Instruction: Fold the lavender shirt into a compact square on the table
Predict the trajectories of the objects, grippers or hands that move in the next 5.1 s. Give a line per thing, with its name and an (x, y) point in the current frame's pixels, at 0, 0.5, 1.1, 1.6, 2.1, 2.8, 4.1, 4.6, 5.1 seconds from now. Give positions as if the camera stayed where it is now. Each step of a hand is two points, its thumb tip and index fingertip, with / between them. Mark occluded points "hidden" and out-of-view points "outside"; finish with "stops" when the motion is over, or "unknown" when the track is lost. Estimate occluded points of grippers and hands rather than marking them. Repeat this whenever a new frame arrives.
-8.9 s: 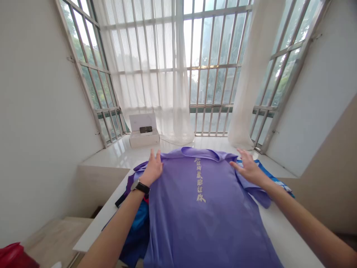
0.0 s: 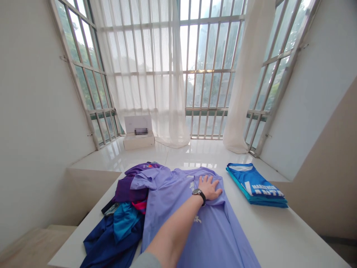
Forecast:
lavender T-shirt: (192, 216) (191, 214) (192, 229) (191, 214) (188, 205) stops
left hand: (224, 191)/(219, 181) (217, 184)/(213, 175) (197, 203)/(193, 190) (208, 197)/(206, 197) (204, 198)/(204, 196) (208, 200)/(206, 194) (207, 192)/(207, 190) (203, 198)/(205, 182) (199, 196)/(199, 178)

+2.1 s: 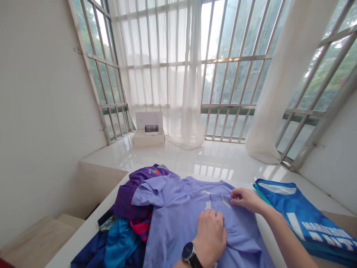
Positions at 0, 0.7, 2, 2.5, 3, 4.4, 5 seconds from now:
left hand: (225, 229)/(224, 224) (231, 234)/(226, 222) (230, 221)/(229, 219) (223, 230)/(226, 205) (217, 225)/(217, 197) (227, 231)/(224, 213) (236, 235)/(234, 219)
right hand: (232, 201)/(233, 201) (225, 193)/(227, 196) (226, 189)/(228, 193) (224, 191)/(233, 200) (240, 203)/(237, 203) (235, 191)/(243, 199) (222, 206)/(222, 206)

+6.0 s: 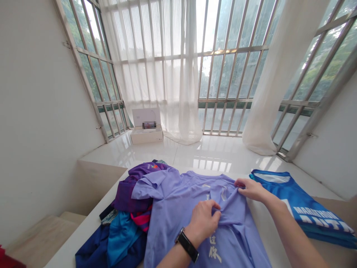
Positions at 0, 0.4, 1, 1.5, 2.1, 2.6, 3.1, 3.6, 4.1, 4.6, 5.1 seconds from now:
lavender T-shirt: (200, 223) (200, 223) (200, 224) (201, 224) (201, 225) (203, 221) (203, 220) (205, 239) (206, 235) (206, 236) (204, 242)
left hand: (219, 213)/(221, 210) (218, 210)/(221, 208) (220, 217)/(219, 199) (220, 219)/(223, 201) (217, 210)/(216, 197) (205, 185)/(202, 180) (210, 186)/(204, 176) (216, 207)/(209, 189) (211, 195)/(208, 185) (237, 221)/(226, 221) (238, 215)/(233, 217)

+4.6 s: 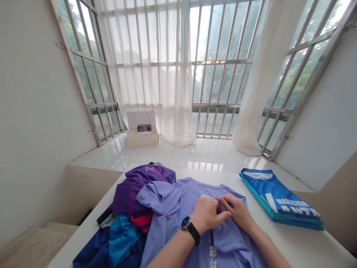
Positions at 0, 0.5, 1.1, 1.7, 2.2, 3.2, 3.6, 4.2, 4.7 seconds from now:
lavender T-shirt: (203, 232) (202, 237) (205, 244) (205, 241) (205, 240) (203, 239) (203, 237) (203, 243) (203, 243)
left hand: (231, 214)/(221, 216) (231, 209)/(227, 212) (228, 208)/(222, 199) (226, 205)/(219, 199) (216, 194)/(212, 192) (213, 197)/(214, 198) (220, 209)/(221, 203) (223, 222)/(224, 206) (223, 221)/(225, 206)
right hand: (219, 198)/(222, 208) (222, 196)/(221, 205) (224, 196)/(225, 207) (225, 196)/(225, 204) (231, 202)/(227, 202) (237, 196)/(237, 199) (233, 199)/(231, 198) (226, 249)/(220, 241) (220, 245)/(218, 248)

